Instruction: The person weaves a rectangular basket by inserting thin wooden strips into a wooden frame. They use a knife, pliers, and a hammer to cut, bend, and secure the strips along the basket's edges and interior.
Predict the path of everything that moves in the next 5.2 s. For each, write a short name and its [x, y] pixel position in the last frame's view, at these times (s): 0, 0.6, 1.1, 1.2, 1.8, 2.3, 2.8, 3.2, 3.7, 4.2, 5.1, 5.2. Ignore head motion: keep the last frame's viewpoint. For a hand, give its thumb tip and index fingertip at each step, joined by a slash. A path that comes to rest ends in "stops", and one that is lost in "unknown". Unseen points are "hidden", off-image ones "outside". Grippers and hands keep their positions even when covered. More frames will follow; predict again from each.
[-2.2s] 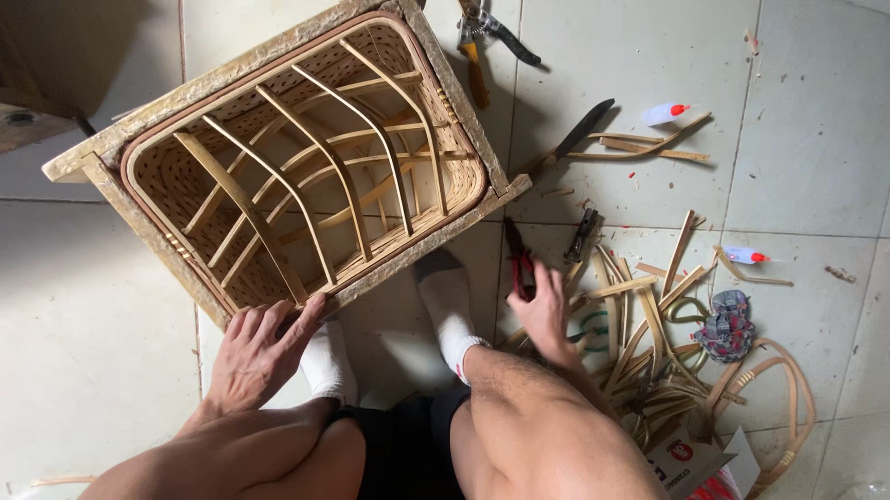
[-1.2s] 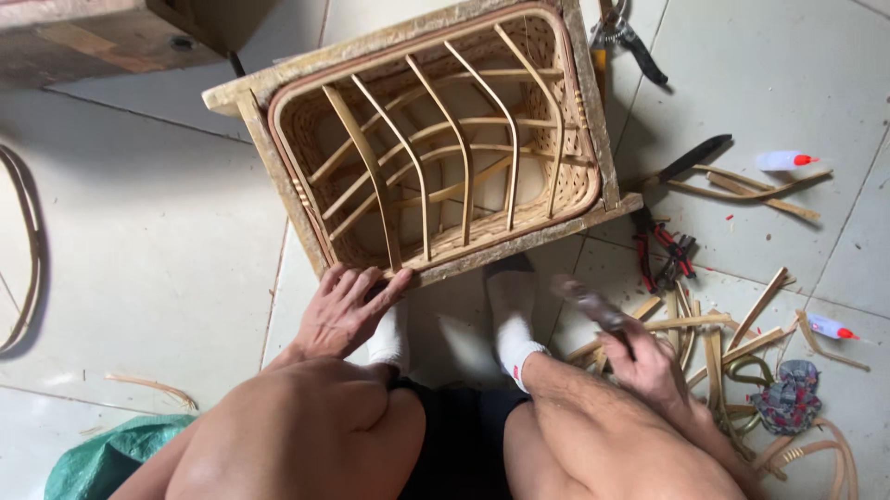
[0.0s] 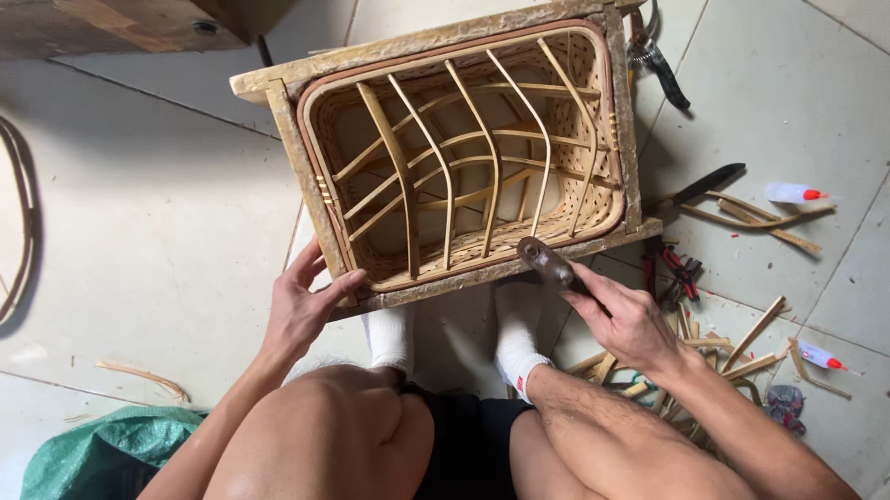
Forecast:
woven basket in rectangular wooden frame: [462, 156] [464, 165] [451, 161] [439, 158] [446, 139] [461, 146] [451, 144] [452, 149] [450, 158] [477, 161] [449, 93] [450, 94]
dark metal hammer: [559, 271] [388, 319] [306, 168] [299, 167] [489, 31] [616, 14] [437, 35] [384, 47] [659, 231] [577, 301] outside outside
left hand: [359, 277]/[335, 227] [300, 271]/[339, 248] [299, 255]/[333, 238] [285, 239]/[319, 230] outside/[352, 39] outside/[343, 52] [268, 156]/[243, 127] [372, 260]/[308, 211] [355, 257]/[301, 215] [376, 343]/[362, 304] [329, 217]/[265, 171] [357, 228]/[306, 183]
right hand: [569, 302]/[569, 264] [415, 337]/[398, 294] [332, 192]/[325, 155] [326, 185]/[317, 147] [507, 55]/[504, 41] [624, 36]/[609, 52] [464, 70]/[447, 48] [416, 64]/[406, 63] [658, 250]/[645, 241] [590, 323]/[590, 290] [688, 1]/outside [668, 1]/[677, 3]

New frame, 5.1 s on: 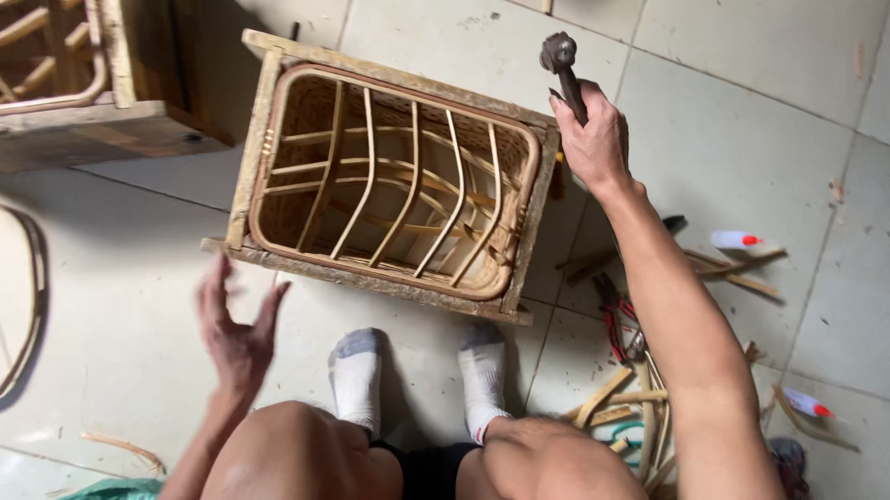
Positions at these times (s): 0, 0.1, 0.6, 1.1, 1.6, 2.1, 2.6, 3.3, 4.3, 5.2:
woven basket in rectangular wooden frame: [394, 181] [397, 181] [396, 166] [432, 183] [428, 177] [433, 188] [434, 180] [440, 194] [425, 193] [413, 191]
dark metal hammer: [567, 76] [556, 81] [557, 219] [571, 301] [535, 325] [445, 348] [333, 321] [578, 331] [553, 381] [543, 376]
left hand: [290, 290]/[232, 255] [315, 298]/[272, 263] [327, 227]/[310, 190] [325, 247]/[340, 231] [357, 307]/[354, 276] [366, 317]/[354, 278] [383, 361]/[349, 295] [404, 350]/[408, 312] [377, 345]/[381, 312] [373, 336]/[362, 285]
right hand: [555, 99]/[566, 93] [546, 99]/[556, 100] [549, 230]/[551, 228] [564, 311]/[568, 298] [554, 345]/[551, 325] [485, 367]/[468, 330] [383, 325]/[367, 289] [598, 357]/[594, 356] [547, 395]/[558, 382] [610, 361]/[634, 326]

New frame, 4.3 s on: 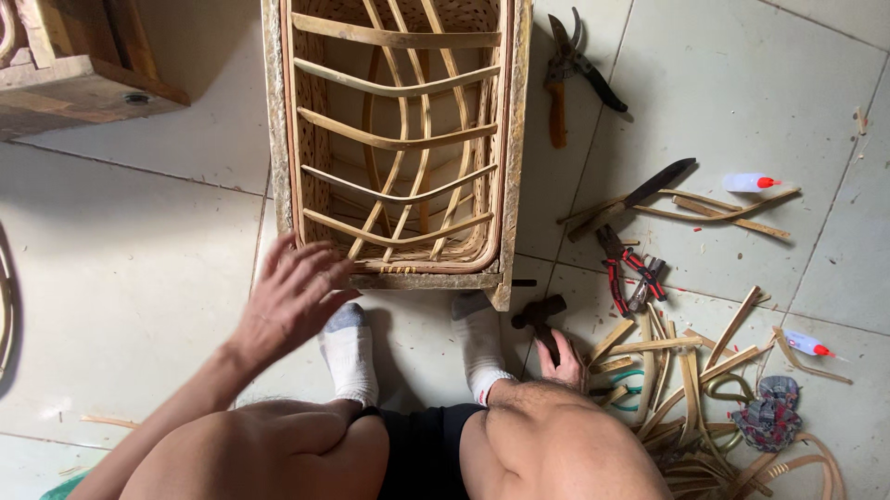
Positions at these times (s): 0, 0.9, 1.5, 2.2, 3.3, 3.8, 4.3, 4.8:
woven basket in rectangular wooden frame: [398, 128] [383, 126] [383, 118] [398, 111] stops
dark metal hammer: [545, 331] [527, 324] stops
red-handled pliers: [619, 262] [608, 266] [592, 268] [372, 237] [336, 243] [334, 240] [219, 227] [206, 238]
left hand: [353, 301]/[353, 267] [350, 291]/[331, 237] [287, 257]/[267, 226] [306, 259]/[274, 212] [309, 256]/[273, 213] [300, 257]/[279, 218] stops
right hand: [540, 342]/[551, 328] [605, 306]/[634, 271] [592, 292]/[597, 296] [504, 273]/[454, 233] [467, 255]/[468, 247] [475, 252]/[446, 227] [366, 209]/[359, 194] [354, 217]/[355, 193]

